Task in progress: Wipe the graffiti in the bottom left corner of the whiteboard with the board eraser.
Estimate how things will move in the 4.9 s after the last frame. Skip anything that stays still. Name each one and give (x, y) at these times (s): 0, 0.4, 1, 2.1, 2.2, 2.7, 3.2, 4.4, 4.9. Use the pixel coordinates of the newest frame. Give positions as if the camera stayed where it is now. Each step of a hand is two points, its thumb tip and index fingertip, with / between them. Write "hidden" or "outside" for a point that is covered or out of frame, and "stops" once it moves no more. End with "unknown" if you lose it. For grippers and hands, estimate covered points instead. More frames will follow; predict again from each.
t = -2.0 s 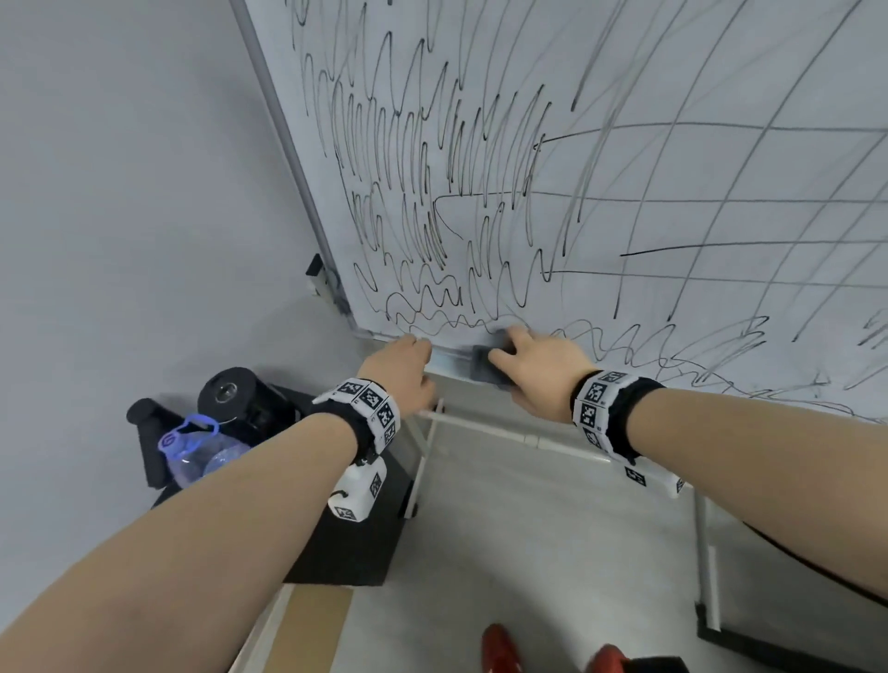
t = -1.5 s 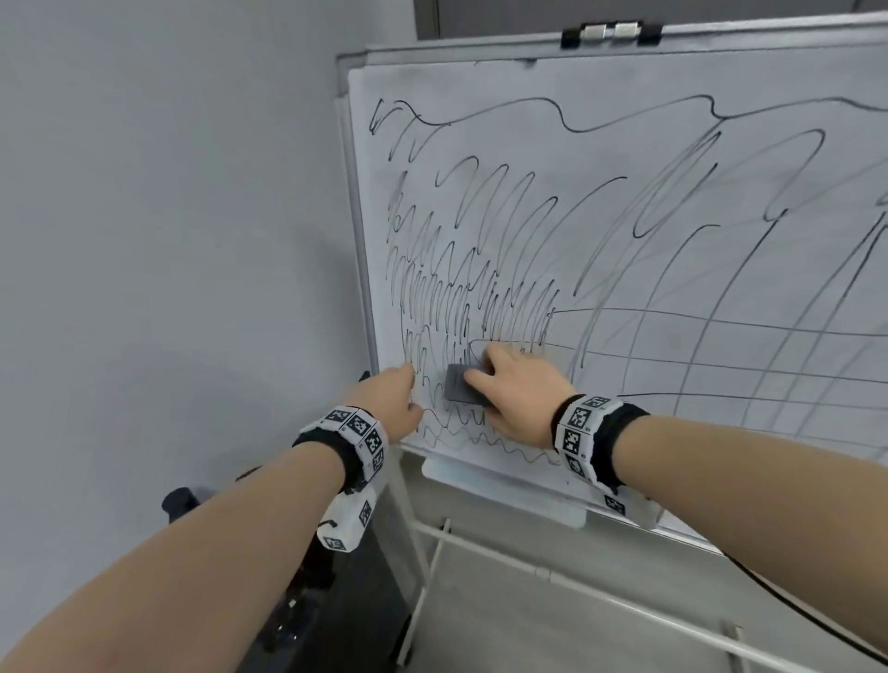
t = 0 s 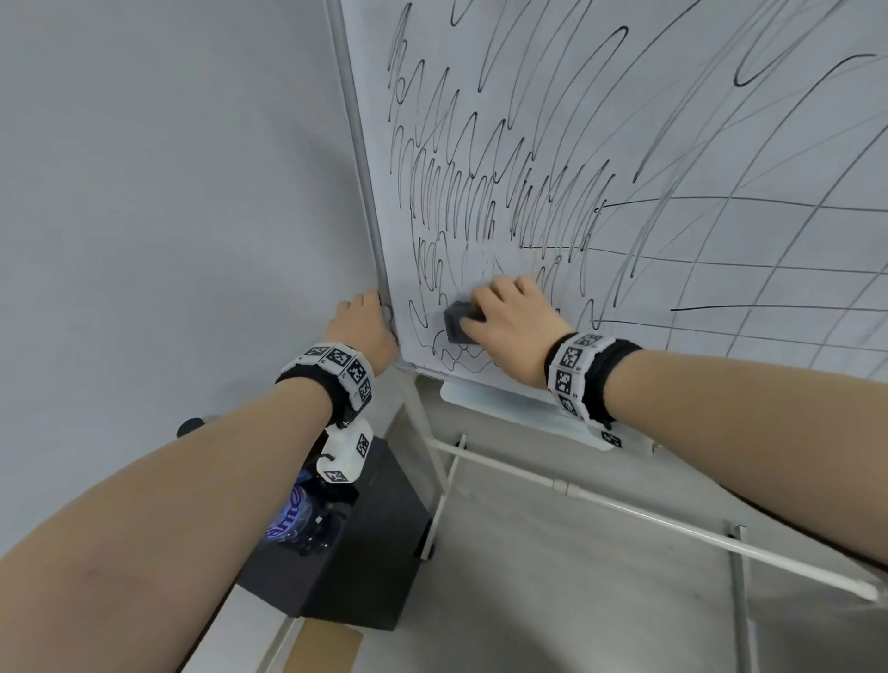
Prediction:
dark grey board eraser: (466, 322) (442, 250) (418, 287) (421, 357) (408, 334) (441, 376) (463, 385) (481, 336) (512, 363)
left hand: (379, 324)/(377, 309) (383, 327)/(378, 319) (386, 337)/(381, 314) (381, 342)/(377, 310) (382, 344)/(377, 310) (378, 344)/(377, 311) (382, 335)/(375, 310) (387, 345)/(375, 316) (383, 349)/(373, 317)
right hand: (505, 339)/(490, 330) (468, 273)/(451, 243) (461, 303)/(441, 289) (448, 362)/(442, 359) (439, 335)/(431, 333) (457, 378)/(457, 376) (490, 384)/(489, 388) (516, 339)/(498, 329) (558, 367)/(545, 365)

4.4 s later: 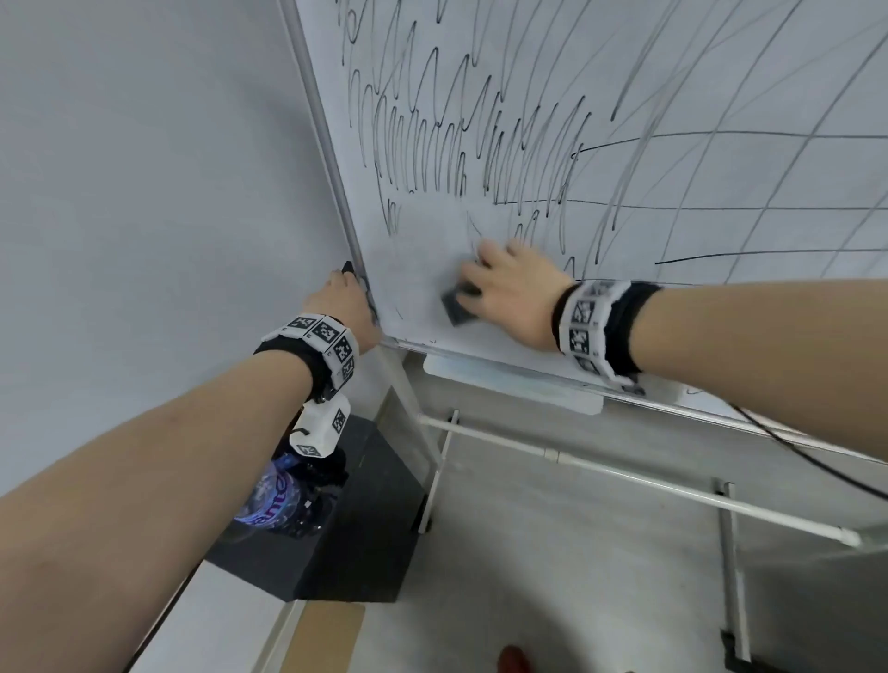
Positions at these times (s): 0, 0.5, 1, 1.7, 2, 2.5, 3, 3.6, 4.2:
dark grey board eraser: (462, 304) (496, 331) (399, 283) (421, 196) (529, 356) (576, 348) (545, 261) (560, 262) (634, 220)
left hand: (365, 319)/(352, 289) (362, 323)/(350, 291) (348, 332)/(354, 298) (353, 323)/(350, 286) (353, 326)/(350, 287) (354, 332)/(349, 290) stops
right hand: (498, 304)/(480, 295) (543, 331)/(531, 331) (445, 301)/(426, 296) (477, 223)/(442, 198) (566, 359)/(553, 359) (628, 358)/(603, 362) (608, 290)/(566, 277) (622, 285)/(576, 271) (682, 232)/(633, 220)

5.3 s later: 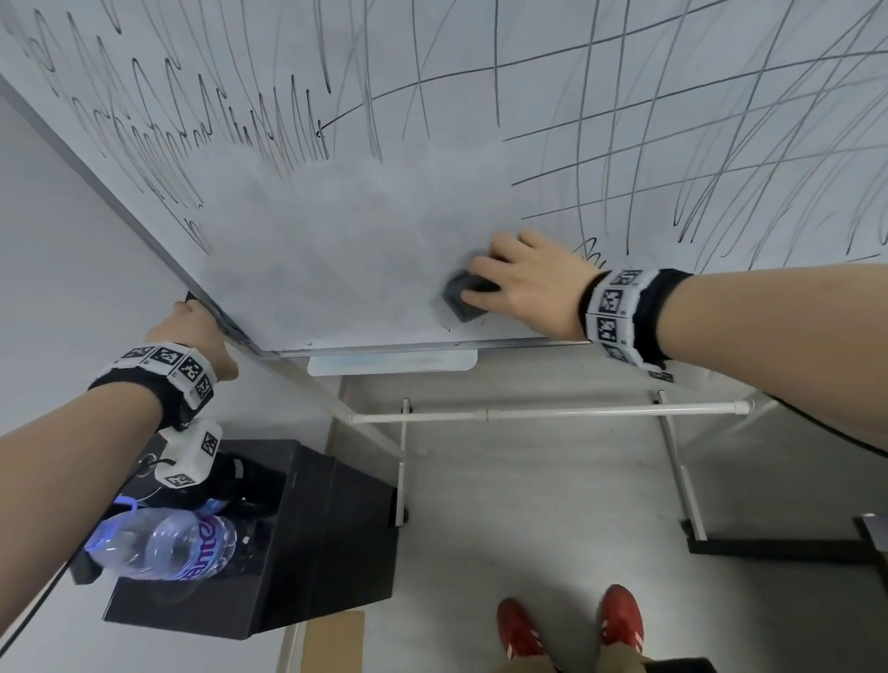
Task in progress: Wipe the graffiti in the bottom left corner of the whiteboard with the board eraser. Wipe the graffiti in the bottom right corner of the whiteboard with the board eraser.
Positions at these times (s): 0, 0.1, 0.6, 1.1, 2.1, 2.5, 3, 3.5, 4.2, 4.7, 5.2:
dark grey board eraser: (470, 294) (435, 300) (465, 344) (460, 334) (564, 239) (566, 260) (566, 244) (553, 262) (589, 277) (605, 306) (675, 184)
left hand: (225, 374)/(197, 330) (227, 374)/(196, 328) (230, 368)/(197, 322) (251, 368)/(195, 331) (493, 378)/(490, 348) (558, 399)/(546, 402) (551, 373)/(539, 357) (533, 376)/(529, 353) (540, 365)/(540, 344) (532, 340)/(551, 346) (560, 376)/(555, 351)
right hand: (522, 286)/(489, 291) (480, 291)/(461, 301) (497, 340)/(506, 351) (500, 332)/(496, 341) (613, 243)/(564, 215) (610, 257)/(564, 234) (618, 238)/(564, 229) (592, 260)/(550, 257) (615, 288)/(586, 267) (639, 315)/(607, 303) (694, 198)/(676, 162)

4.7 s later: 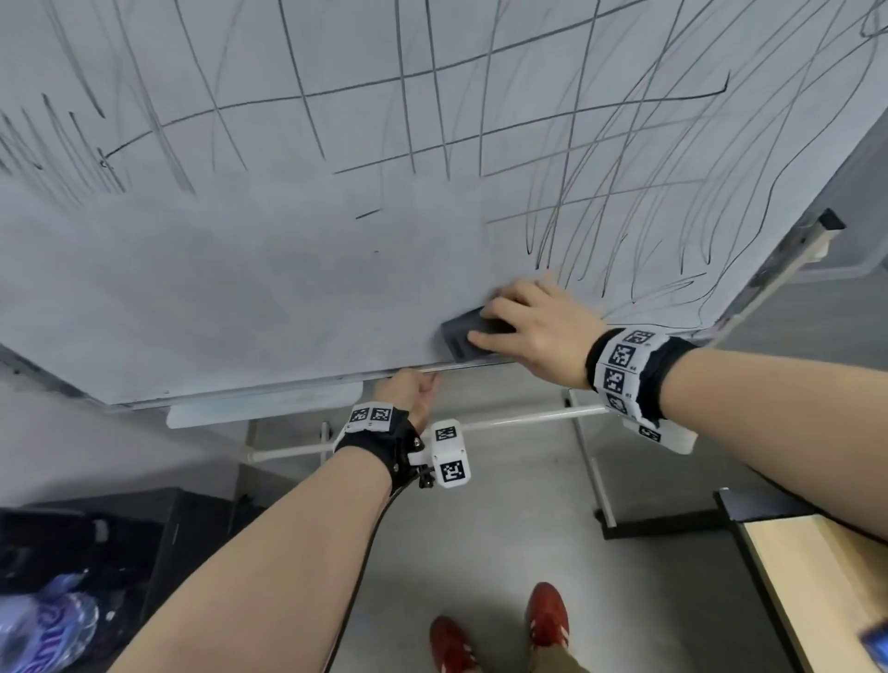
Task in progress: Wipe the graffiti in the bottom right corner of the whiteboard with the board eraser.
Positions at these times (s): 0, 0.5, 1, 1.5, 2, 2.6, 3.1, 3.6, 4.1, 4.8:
dark grey board eraser: (476, 333) (511, 217) (499, 369) (640, 54) (561, 345) (650, 126) (582, 334) (674, 309) (675, 317) (733, 319)
left hand: (420, 368)/(437, 373) (447, 404)/(445, 376) (455, 411)/(462, 369) (511, 393)/(508, 368) (518, 391)/(525, 359) (519, 385)/(519, 363) (515, 382)/(516, 363) (513, 386)/(512, 369) stops
right hand: (509, 340)/(477, 330) (530, 231)/(510, 195) (528, 380)/(503, 363) (659, 93)/(670, 1) (596, 354)/(562, 336) (675, 140)/(659, 103) (584, 362)/(598, 325) (643, 328)/(693, 319) (642, 336)/(695, 327) (712, 320)/(761, 328)

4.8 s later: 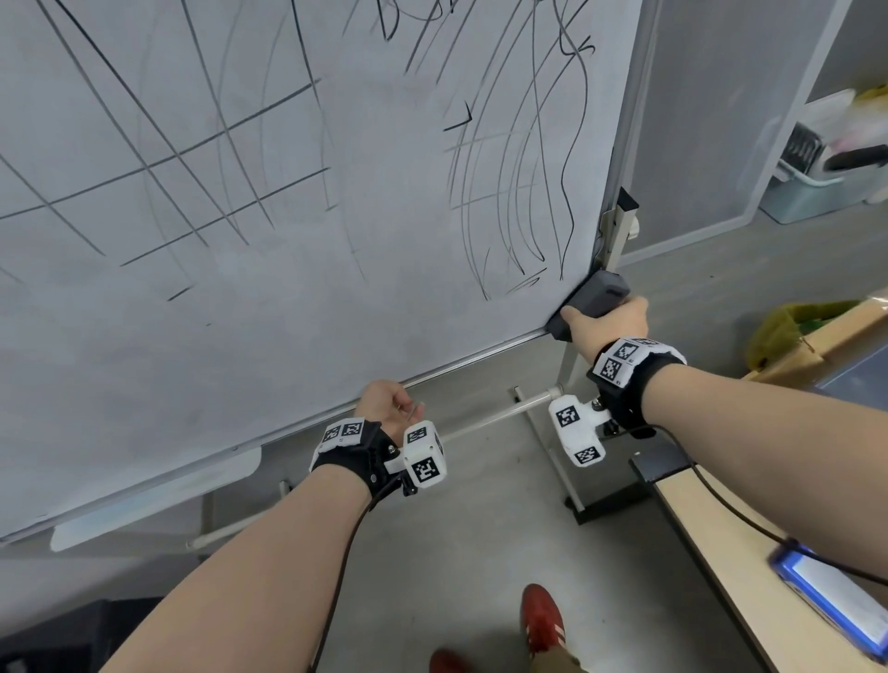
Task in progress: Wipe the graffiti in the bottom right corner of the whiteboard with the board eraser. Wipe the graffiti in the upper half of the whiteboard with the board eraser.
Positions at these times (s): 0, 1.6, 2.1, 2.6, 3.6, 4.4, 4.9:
dark grey board eraser: (588, 304) (509, 263) (583, 222) (565, 206) (443, 291) (479, 207) outside
right hand: (570, 309)/(615, 306) (494, 285)/(529, 241) (554, 239)/(607, 207) (538, 223)/(612, 171) (475, 315)/(433, 255) (493, 248)/(504, 190) outside

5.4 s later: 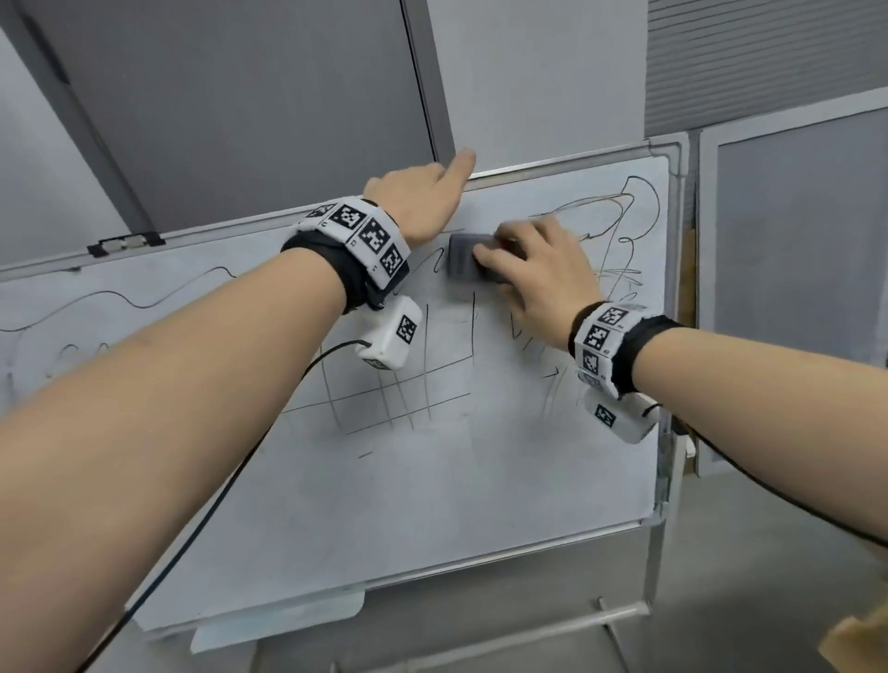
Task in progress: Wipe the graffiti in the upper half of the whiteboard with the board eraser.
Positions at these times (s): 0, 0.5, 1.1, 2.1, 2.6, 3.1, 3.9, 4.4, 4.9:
dark grey board eraser: (480, 258) (472, 216) (387, 245) (307, 429) (266, 441) (203, 347) (207, 455) (124, 399) (68, 317)
left hand: (460, 154)/(444, 192) (453, 161)/(452, 165) (341, 154)/(326, 196) (248, 197)/(244, 247) (180, 210)/(178, 257) (139, 197)/(176, 234) (129, 208)/(154, 237) (21, 254)/(54, 279) outside/(2, 282)
right hand: (512, 279)/(484, 251) (475, 234)/(459, 198) (403, 261)/(387, 234) (349, 419)/(310, 417) (305, 425)/(277, 433) (241, 343)/(213, 338) (257, 444)/(231, 447) (181, 397)/(134, 385) (121, 330)/(74, 303)

